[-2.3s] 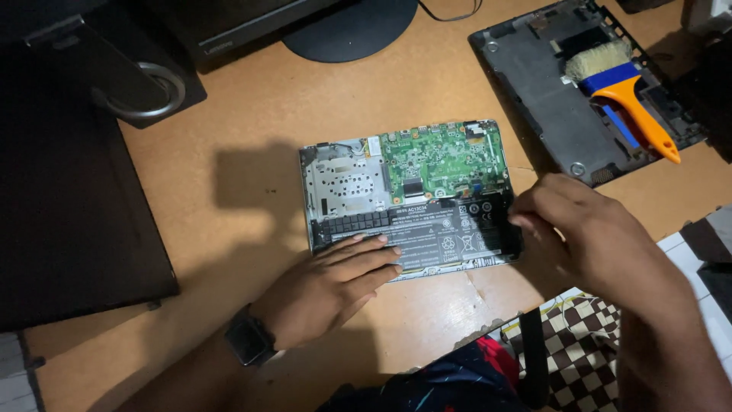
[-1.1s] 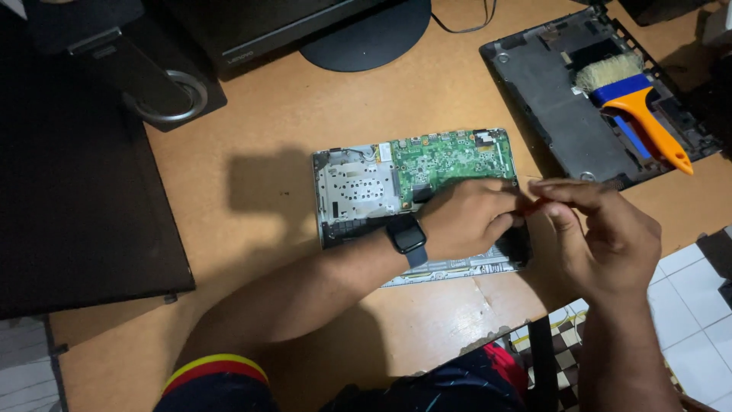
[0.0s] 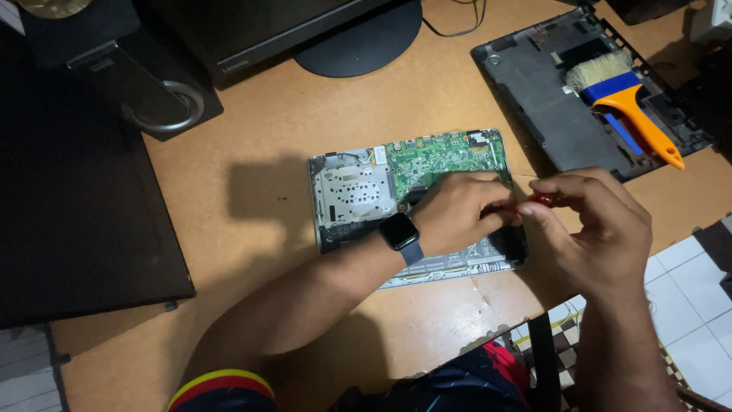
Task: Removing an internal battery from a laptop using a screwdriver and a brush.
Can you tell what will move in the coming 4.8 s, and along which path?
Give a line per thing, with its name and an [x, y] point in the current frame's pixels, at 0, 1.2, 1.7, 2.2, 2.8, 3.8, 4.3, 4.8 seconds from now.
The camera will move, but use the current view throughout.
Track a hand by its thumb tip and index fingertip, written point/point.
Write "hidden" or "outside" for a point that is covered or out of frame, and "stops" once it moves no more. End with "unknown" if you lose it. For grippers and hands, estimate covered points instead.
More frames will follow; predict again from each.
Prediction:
red-handled screwdriver: [535, 200] [557, 199] [567, 212] [578, 216] [577, 217] [576, 217] [589, 230] [595, 240]
left hand: [511, 216]/[509, 215] [495, 208]/[500, 209] [259, 198]/[269, 203] [274, 209]/[272, 214] [355, 263]/[356, 237] [289, 220]/[276, 204] [393, 291]/[401, 264] [394, 294]/[426, 282]
right hand: [522, 204]/[539, 190] [563, 194]/[584, 179] [579, 204]/[597, 187] [597, 205]/[608, 192] [598, 206]/[608, 191] [597, 206]/[606, 191] [617, 215]/[619, 210] [578, 236]/[598, 217]

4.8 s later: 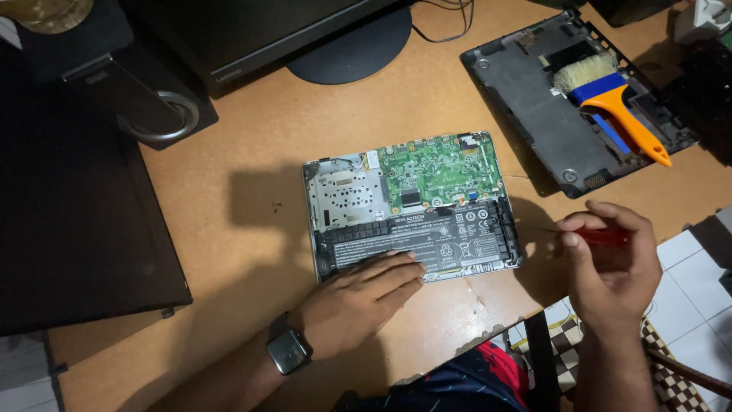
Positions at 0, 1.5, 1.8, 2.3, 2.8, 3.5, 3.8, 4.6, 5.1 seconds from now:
red-handled screwdriver: [586, 236] [582, 219] [580, 219] stops
left hand: [389, 294]/[420, 282] [403, 281]/[385, 228] [401, 282]/[385, 225] [401, 282]/[382, 226] [399, 282]/[382, 227] [368, 293]/[352, 233] [370, 293]/[355, 234] [370, 285]/[375, 241] [363, 284]/[377, 244]
right hand: [569, 232]/[588, 213] [569, 220]/[563, 203] [568, 220]/[561, 203] [566, 220]/[560, 204] [565, 220]/[559, 204] [563, 221]/[556, 206] stops

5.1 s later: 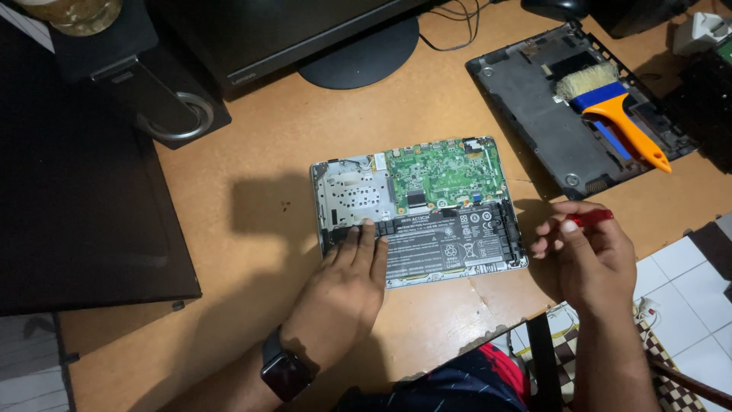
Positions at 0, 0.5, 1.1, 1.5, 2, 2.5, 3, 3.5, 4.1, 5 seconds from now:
left hand: [368, 280]/[383, 241] [368, 282]/[382, 241] [366, 279]/[383, 240] [368, 281]/[382, 241] [368, 282]/[382, 241] [369, 282]/[382, 240] [369, 282]/[382, 240] [368, 282]/[382, 241] [367, 283]/[382, 241] [391, 292]/[383, 242]

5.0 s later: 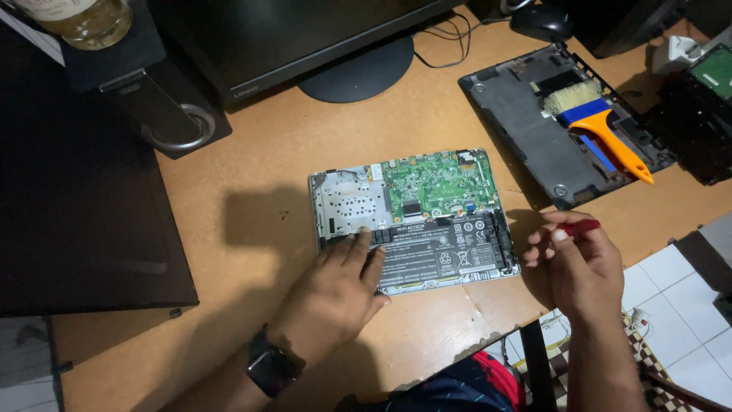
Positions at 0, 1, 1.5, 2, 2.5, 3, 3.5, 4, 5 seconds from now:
red-handled screwdriver: [565, 231] [538, 167] [498, 185] stops
left hand: [387, 300]/[379, 251] [405, 290]/[401, 240] [449, 248]/[446, 216] [448, 241]/[450, 212] [452, 245]/[449, 215] [451, 244]/[450, 213] [452, 244]/[451, 212] [450, 239]/[452, 214] [445, 236]/[451, 214]
right hand: [554, 233]/[544, 218] [526, 170]/[513, 165] [485, 185]/[472, 191] [483, 189]/[471, 196] [486, 193]/[476, 198] [486, 193]/[476, 201] [480, 187]/[471, 195] stops

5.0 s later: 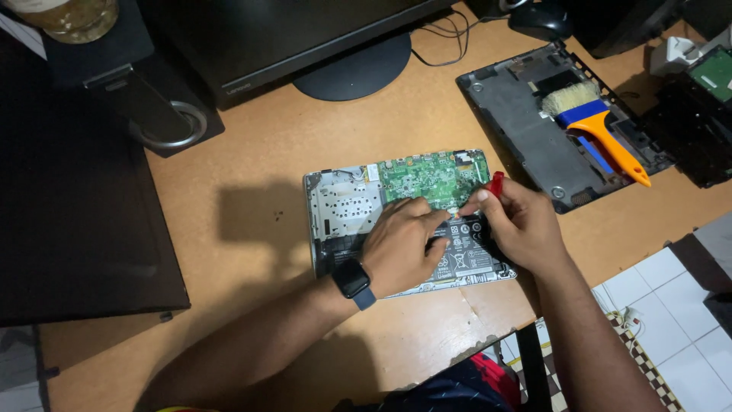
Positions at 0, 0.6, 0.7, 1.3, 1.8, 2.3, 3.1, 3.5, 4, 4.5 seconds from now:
red-handled screwdriver: [492, 188] [496, 186] [494, 186] [500, 188] [481, 206] [478, 211] [492, 207] [495, 206] [495, 213] [496, 215]
left hand: [442, 239]/[448, 216] [443, 237]/[451, 220] [443, 238]/[451, 220] [445, 236]/[454, 218] [436, 246]/[441, 221] [387, 279]/[381, 240] [387, 268]/[384, 234] [383, 240]/[388, 229] [372, 219]/[378, 235] [351, 235]/[338, 240]
right hand: [477, 190]/[469, 199] [480, 188]/[471, 195] [479, 189]/[471, 196] [485, 190]/[474, 193] [459, 214]/[466, 216] [460, 213]/[464, 215] [468, 216]/[470, 211] [471, 217]/[470, 204] [474, 230]/[507, 240] [477, 230]/[507, 239]

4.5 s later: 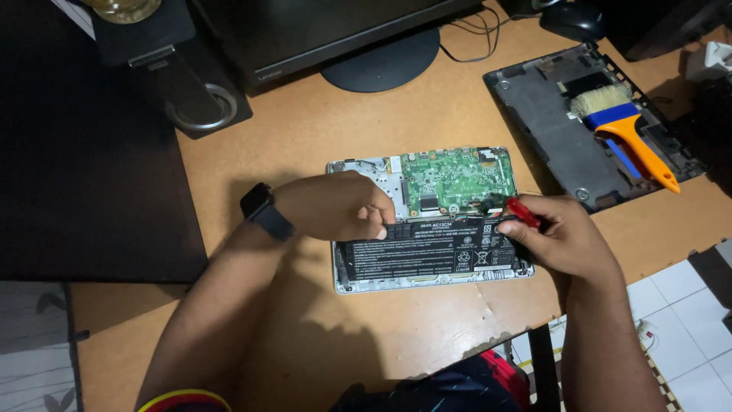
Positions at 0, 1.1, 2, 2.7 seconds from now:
red-handled screwdriver: [522, 212] [538, 208] [605, 178] [594, 182]
black laptop battery: [433, 247] [439, 245] [486, 196] [470, 212]
left hand: [376, 223]/[363, 227] [372, 215]/[382, 226] [367, 210]/[378, 212] [367, 187]/[367, 200]
right hand: [501, 226]/[531, 237] [522, 221]/[522, 227] [583, 185]/[567, 192] [570, 192]/[564, 197]

